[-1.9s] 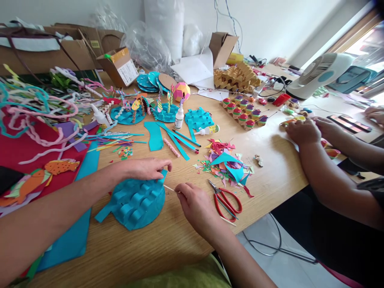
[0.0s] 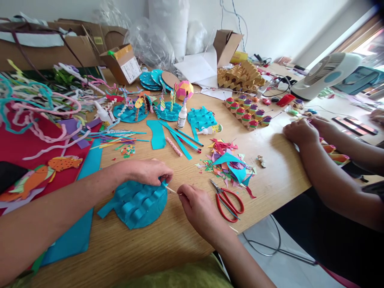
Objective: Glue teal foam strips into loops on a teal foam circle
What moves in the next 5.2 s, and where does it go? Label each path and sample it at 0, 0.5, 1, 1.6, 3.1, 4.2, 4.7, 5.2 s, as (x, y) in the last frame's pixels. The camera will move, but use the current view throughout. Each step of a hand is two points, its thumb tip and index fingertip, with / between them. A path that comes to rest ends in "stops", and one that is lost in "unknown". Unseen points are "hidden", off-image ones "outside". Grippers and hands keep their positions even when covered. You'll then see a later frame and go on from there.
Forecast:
thin wooden stick: (173, 190) (166, 196) (173, 194) (173, 192) (170, 192) (169, 190) (167, 192) (172, 192)
right hand: (181, 196)/(176, 199) (175, 200)/(170, 204) (184, 200)/(180, 206) (182, 198)/(177, 200) (181, 199)/(174, 201) (181, 199)/(173, 200) (178, 199)/(173, 201) (181, 199)/(176, 203)

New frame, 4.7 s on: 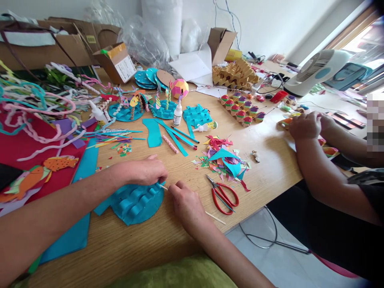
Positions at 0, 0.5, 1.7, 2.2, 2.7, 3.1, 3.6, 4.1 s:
left hand: (155, 179)/(158, 188) (157, 179)/(158, 187) (140, 166)/(148, 168) (142, 225)/(160, 219) (147, 223)/(162, 219) (148, 224)/(162, 220) (158, 178)/(162, 181) (160, 179)/(164, 184)

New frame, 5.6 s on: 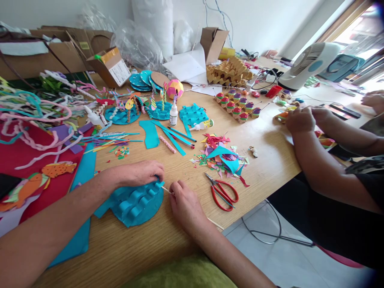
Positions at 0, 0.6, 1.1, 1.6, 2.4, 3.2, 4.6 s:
left hand: (157, 180)/(162, 185) (155, 178)/(160, 184) (143, 223)/(159, 223) (149, 220)/(163, 213) (147, 220)/(163, 213) (147, 221)/(163, 215) (147, 220)/(163, 217)

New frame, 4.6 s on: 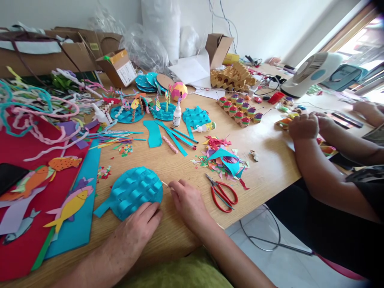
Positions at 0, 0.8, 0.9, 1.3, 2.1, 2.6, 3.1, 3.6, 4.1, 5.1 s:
thin wooden stick: (166, 185) (168, 189) (165, 193) (161, 192) (161, 190) (158, 198) (155, 200) (157, 197) (144, 216) (148, 213)
teal foam circle with looped strips: (136, 192) (136, 192) (136, 192) (136, 192) (136, 192) (136, 192) (134, 200) (134, 196) (135, 195) (135, 192)
left hand: (148, 217)/(163, 215) (147, 219)/(162, 215) (148, 218)/(163, 214) (149, 218)/(164, 213) (148, 219)/(163, 215) (148, 228)/(164, 219) (112, 248)/(134, 235) (121, 247)/(143, 231) (121, 255)/(144, 238) (126, 241)/(142, 224)
right hand: (175, 191)/(169, 191) (175, 193)/(170, 196) (173, 197)/(169, 199) (168, 198)/(164, 200) (168, 195)/(164, 199) (166, 206)/(162, 209) (164, 207)/(159, 208) (167, 206)/(160, 205) (159, 220)/(151, 224) (162, 216)/(151, 220)

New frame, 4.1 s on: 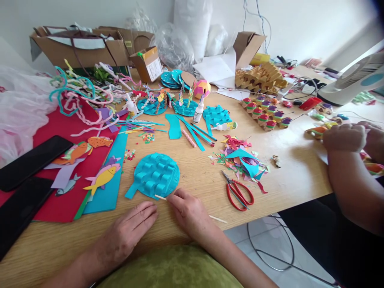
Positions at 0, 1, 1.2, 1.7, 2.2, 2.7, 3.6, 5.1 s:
thin wooden stick: (161, 198) (165, 195) (167, 186) (166, 186) (167, 185) (171, 176) (170, 179) (175, 170)
left hand: (142, 223)/(161, 214) (146, 213)/(159, 204) stops
right hand: (175, 203)/(167, 206) (178, 200)/(168, 201) (178, 192)/(171, 193) (177, 192)/(170, 195) (178, 191)/(170, 191) (181, 183)/(174, 182) (179, 184)/(173, 184) (184, 175)/(177, 176)

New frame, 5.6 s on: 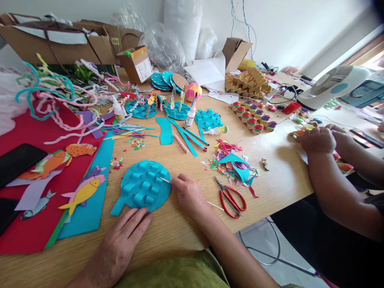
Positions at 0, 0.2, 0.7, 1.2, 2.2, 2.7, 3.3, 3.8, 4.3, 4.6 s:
thin wooden stick: (166, 180) (165, 180) (173, 170) (170, 171) (167, 180) (166, 180) (163, 187) (164, 186) (158, 197) (158, 197)
right hand: (176, 185)/(168, 186) (176, 185)/(168, 186) (181, 177)/(175, 178) (178, 176)/(173, 178) (176, 184)/(170, 187) (176, 184)/(168, 187) (172, 192)/(165, 195) (173, 193)/(166, 195) (170, 202)/(161, 203) (170, 202)/(162, 206)

